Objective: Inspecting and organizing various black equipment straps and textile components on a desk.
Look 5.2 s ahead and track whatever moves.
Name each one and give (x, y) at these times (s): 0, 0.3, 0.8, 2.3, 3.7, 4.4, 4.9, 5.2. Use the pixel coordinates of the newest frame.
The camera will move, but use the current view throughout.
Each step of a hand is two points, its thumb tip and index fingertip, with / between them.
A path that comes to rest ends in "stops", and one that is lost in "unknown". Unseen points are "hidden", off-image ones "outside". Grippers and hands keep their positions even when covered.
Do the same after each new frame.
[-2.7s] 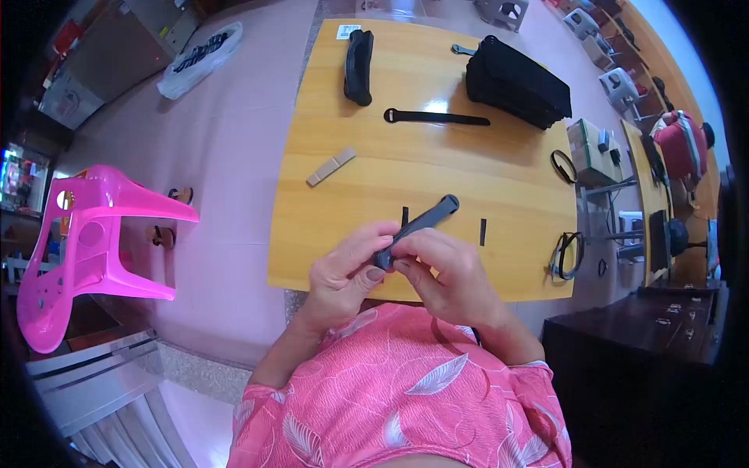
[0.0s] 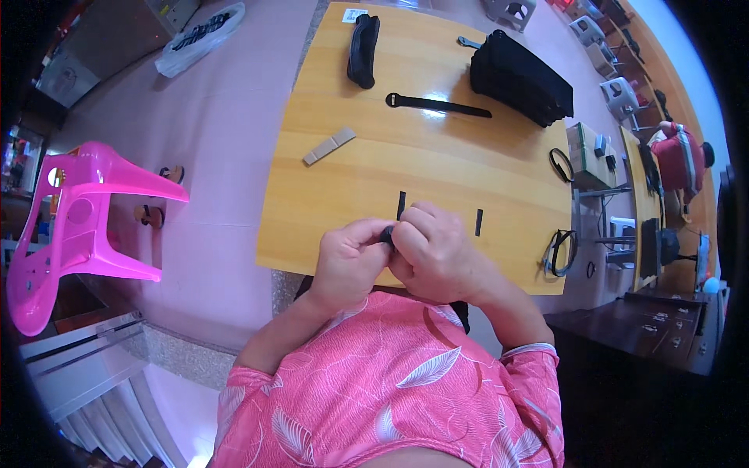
stack of black hook-and-loop straps with white logo: (387, 235) (387, 236) (382, 227) (391, 228) (405, 243) (408, 232) (379, 240) (397, 257)
left hand: (392, 247)/(404, 233) (380, 241)/(393, 228) (381, 231)/(393, 221) (381, 230)/(390, 220) (345, 239)/(350, 229) (357, 239)/(362, 216) (379, 250)/(380, 228) (394, 260)/(392, 232)
right hand: (404, 252)/(410, 247) (405, 244)/(411, 238) (391, 240)/(400, 231) (394, 242)/(409, 230) (481, 124)/(485, 136) (433, 185)/(434, 184) (391, 247)/(400, 238) (406, 249)/(415, 244)

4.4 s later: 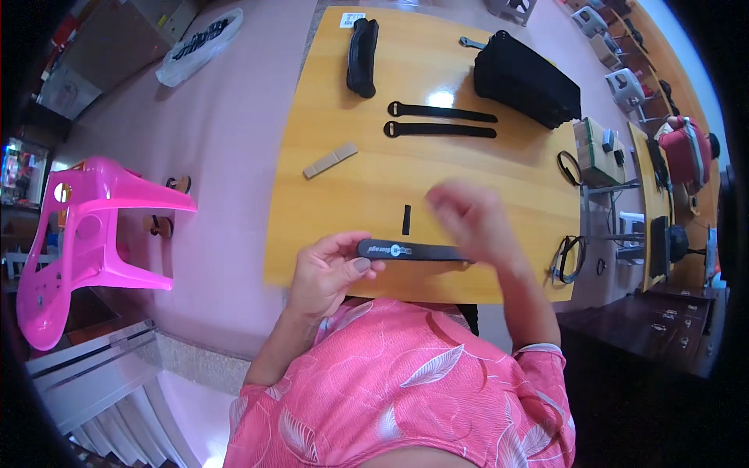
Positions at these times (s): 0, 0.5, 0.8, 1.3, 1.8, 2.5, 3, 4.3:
stack of black hook-and-loop straps with white logo: (414, 252) (385, 263) (403, 279) (414, 306) (409, 311) (407, 285) (377, 269) (388, 284)
left hand: (364, 260)/(367, 236) (385, 274)/(386, 250) (400, 282)/(398, 255) (402, 292)/(405, 265) (399, 286)/(402, 259) (395, 276)/(403, 259) (370, 270)/(377, 258) (381, 280)/(384, 273)
right hand: (440, 203)/(440, 201) (397, 268)/(406, 260) (412, 274)/(420, 268) (419, 290)/(423, 283) (415, 277)/(413, 275) (414, 286)/(418, 284) (395, 285)/(399, 274) (405, 297)/(406, 287)

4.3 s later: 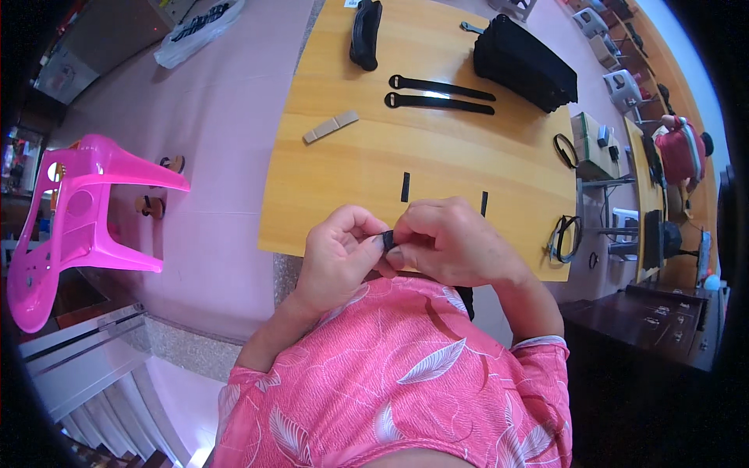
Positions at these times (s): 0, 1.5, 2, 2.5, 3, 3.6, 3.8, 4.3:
stack of black hook-and-loop straps with white logo: (387, 241) (425, 246) (414, 244) (412, 241) (366, 259) (374, 228) (376, 228) (386, 221)
left hand: (380, 238)/(383, 230) (412, 255)/(420, 249) (409, 247)/(417, 250) (397, 249)/(407, 251) (356, 267)/(359, 268) (369, 226)/(372, 236) (372, 227)/(375, 238) (375, 222)/(380, 231)
right hand: (405, 254)/(406, 243) (443, 248)/(434, 250) (429, 247)/(424, 249) (422, 253)/(429, 244) (385, 276)/(391, 265) (391, 232)/(390, 229) (389, 233)/(395, 234) (401, 215)/(398, 216)

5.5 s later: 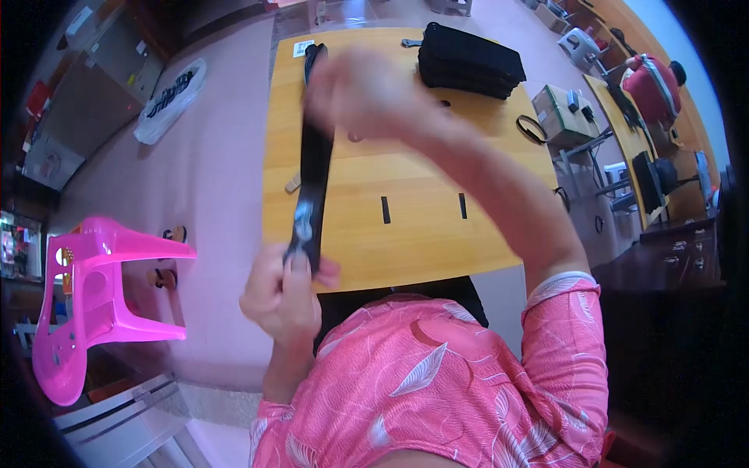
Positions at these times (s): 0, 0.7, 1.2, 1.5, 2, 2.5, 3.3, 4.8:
stack of black hook-and-loop straps with white logo: (307, 216) (397, 288) (401, 263) (386, 223) (401, 226) (421, 212) (399, 237) (407, 259)
black hook-and-loop strap: (317, 135) (390, 129) (412, 140) (405, 143) (412, 143) stops
black hook-and-loop strap: hidden hidden hidden hidden hidden hidden outside (421, 158)
left hand: (298, 264)/(313, 272) (326, 312)/(326, 316) (337, 288)/(338, 291) (342, 260)/(343, 262) (369, 265)/(373, 247) (378, 253)/(367, 221) (350, 296)/(353, 278) (355, 296)/(364, 283)
right hand: (344, 93)/(348, 100) (444, 106)/(442, 105) (459, 129)/(463, 133) (440, 150)/(452, 147) (383, 271)/(396, 247) (388, 269)/(398, 256) outside (464, 145)/(470, 151)

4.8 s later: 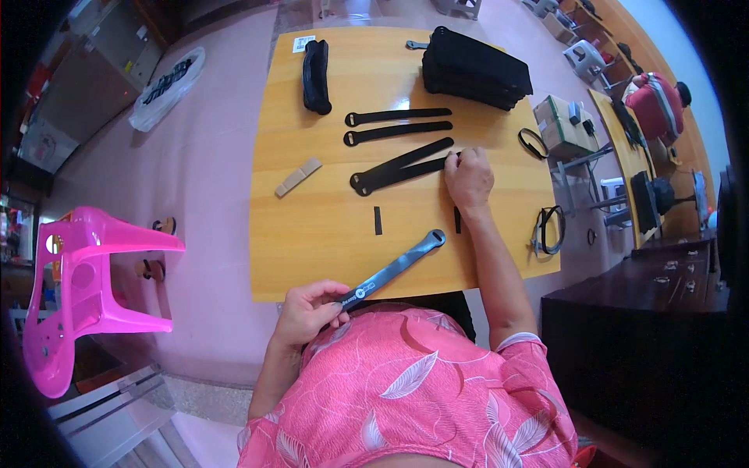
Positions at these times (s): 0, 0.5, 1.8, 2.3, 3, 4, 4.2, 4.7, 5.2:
stack of black hook-and-loop straps with white logo: (392, 270) (387, 259) (383, 279) (386, 277) (386, 265) (377, 242) (384, 243) (392, 259) (392, 266)
black hook-and-loop strap: (403, 160) (403, 160) (384, 169) (388, 149) (401, 146) stops
black hook-and-loop strap: (410, 172) (383, 177) (383, 177) (383, 177) (394, 168) (407, 165) stops
left hand: (339, 306)/(348, 293) (335, 283)/(341, 271) (333, 291)/(334, 275) (336, 290)/(337, 273) (339, 284)/(340, 261) (376, 289)/(381, 263) (383, 293)/(394, 270) (396, 311)/(409, 290) (397, 316)/(412, 299)
right hand: (457, 155)/(462, 162) (431, 190)/(433, 186) (399, 175)/(380, 158) (398, 163)/(381, 149) (384, 188)/(379, 180) (388, 281)/(381, 279) (399, 288)/(393, 283) (415, 310)/(408, 305) (416, 312)/(416, 312)

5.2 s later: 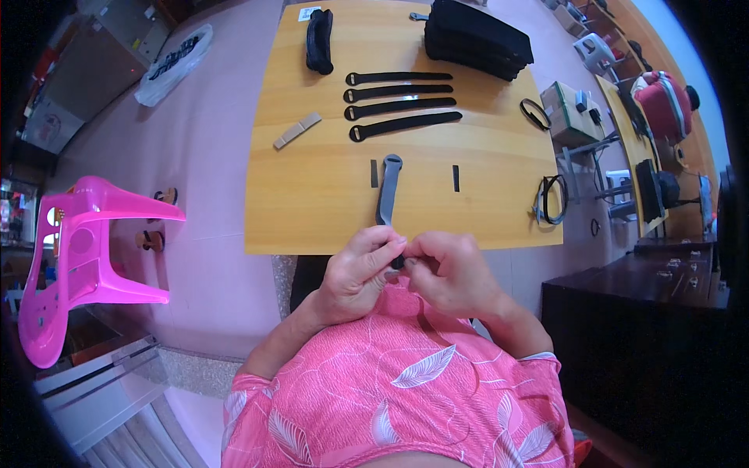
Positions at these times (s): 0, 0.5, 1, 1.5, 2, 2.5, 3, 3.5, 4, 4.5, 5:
stack of black hook-and-loop straps with white logo: (385, 211) (376, 210) (384, 210) (386, 223) (397, 209) (400, 228) (416, 202) (392, 227) (391, 216) (387, 210) (335, 242)
black hook-and-loop strap: hidden hidden hidden hidden hidden (454, 149) (557, 107) (605, 90) (498, 95) (478, 98) (460, 99)
left hand: (390, 267)/(405, 246) (378, 272)/(379, 245) (365, 271)/(371, 248) (368, 278)/(367, 254) (366, 265)/(362, 244) (342, 281)/(354, 260) (358, 263)/(375, 243) (337, 275)/(352, 253) (344, 265)/(354, 245) (342, 263)/(351, 237) (333, 249)/(340, 236)
right hand: (410, 261)/(409, 261) (396, 269)/(396, 269) (385, 270)/(385, 268) (389, 277)/(391, 279) (377, 281)/(385, 253) (591, 48)/(594, 63) (392, 270)/(391, 233) (628, 77)/(618, 79) (534, 117)/(534, 116) (479, 158)/(491, 158) (354, 246)/(351, 236)

